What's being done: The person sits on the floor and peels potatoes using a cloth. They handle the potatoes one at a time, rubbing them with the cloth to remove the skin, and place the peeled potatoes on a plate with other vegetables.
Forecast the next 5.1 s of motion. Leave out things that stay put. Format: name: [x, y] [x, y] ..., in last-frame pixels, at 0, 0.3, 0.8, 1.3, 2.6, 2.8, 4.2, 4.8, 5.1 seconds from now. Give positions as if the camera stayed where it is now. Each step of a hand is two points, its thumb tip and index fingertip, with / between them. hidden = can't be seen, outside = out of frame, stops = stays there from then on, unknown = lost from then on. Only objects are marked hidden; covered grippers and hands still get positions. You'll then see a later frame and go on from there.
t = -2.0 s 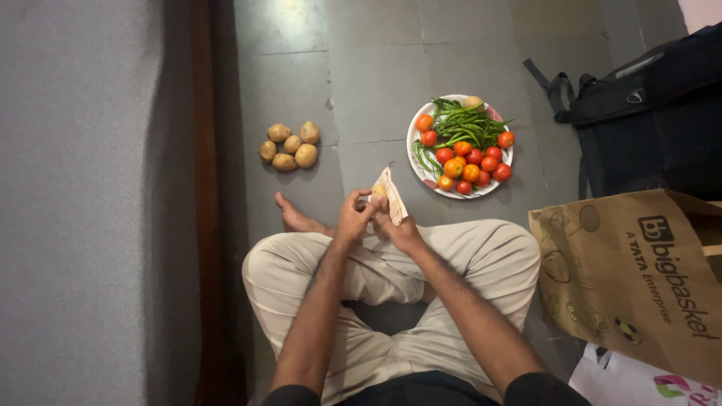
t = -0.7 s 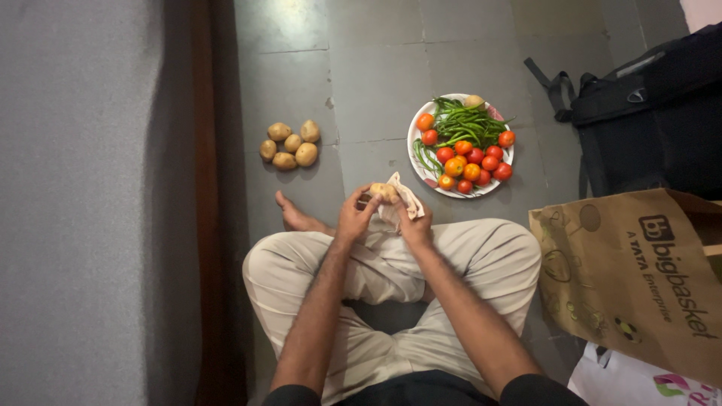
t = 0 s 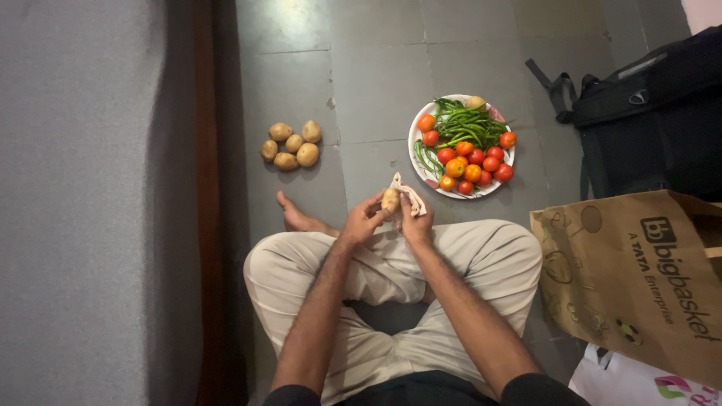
small yellow-brown potato: [390, 201] [385, 197] [370, 187] [380, 194] [375, 191] [379, 190] [374, 189] [385, 197] [386, 196]
pale pink cloth: [410, 197] [397, 195] [386, 203] [391, 197] [396, 204] [393, 197] [393, 206] [397, 195] [398, 196]
left hand: [389, 211]/[386, 190] [387, 208]/[380, 186] [375, 196]/[367, 183] [384, 206]/[376, 185] [381, 201]/[372, 182] [381, 201]/[368, 179] [379, 199]/[368, 178] [383, 203]/[381, 182] [384, 202]/[383, 182]
right hand: [403, 195]/[403, 189] [394, 199]/[392, 192] [382, 209]/[384, 189] [383, 215]/[390, 186] [382, 210]/[391, 193] stops

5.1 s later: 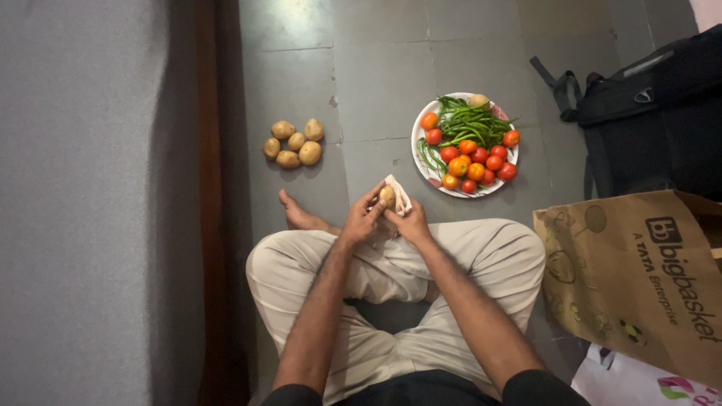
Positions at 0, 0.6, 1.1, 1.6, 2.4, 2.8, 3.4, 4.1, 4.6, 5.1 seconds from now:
left hand: [384, 202]/[383, 182] [385, 201]/[382, 182] [383, 199]/[372, 180] [383, 201]/[386, 196] [388, 206]/[381, 188] [383, 200]/[372, 185] [380, 197]/[373, 180] stops

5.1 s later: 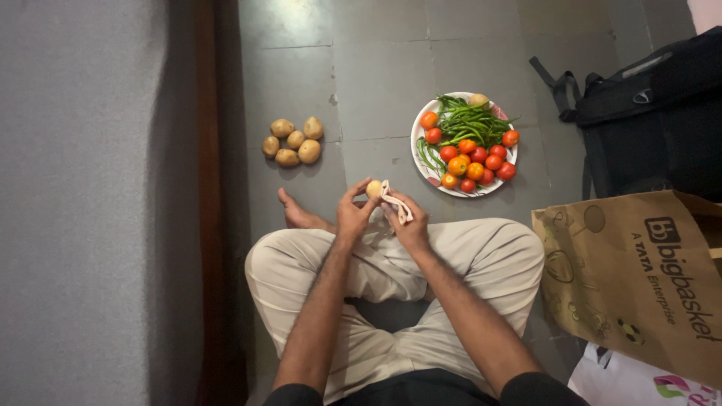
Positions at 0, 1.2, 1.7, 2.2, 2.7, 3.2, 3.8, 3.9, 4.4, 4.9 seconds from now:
small yellow-brown potato: [375, 189] [380, 192] [386, 199] [369, 186] [372, 184] [387, 198] [365, 185] [364, 184] [376, 188] [382, 193]
pale pink cloth: [396, 203] [394, 194] [390, 193] [383, 197] [386, 201] [394, 186] [386, 202] [386, 202] [391, 194] [395, 194]
left hand: [379, 198]/[368, 178] [381, 197]/[376, 182] [388, 206]/[383, 188] [372, 190]/[366, 178] [370, 190]/[365, 177] [387, 202]/[388, 192] [371, 192]/[360, 176] [371, 191]/[358, 175] [372, 193]/[373, 179] [377, 194]/[377, 182]
right hand: [386, 206]/[390, 193] [384, 210]/[391, 187] [388, 215]/[390, 180] [380, 207]/[379, 184] [384, 205]/[380, 195] [397, 195]/[385, 194] [390, 200]/[383, 196] [389, 201]/[382, 199] [385, 203]/[386, 185] [383, 206]/[392, 184]

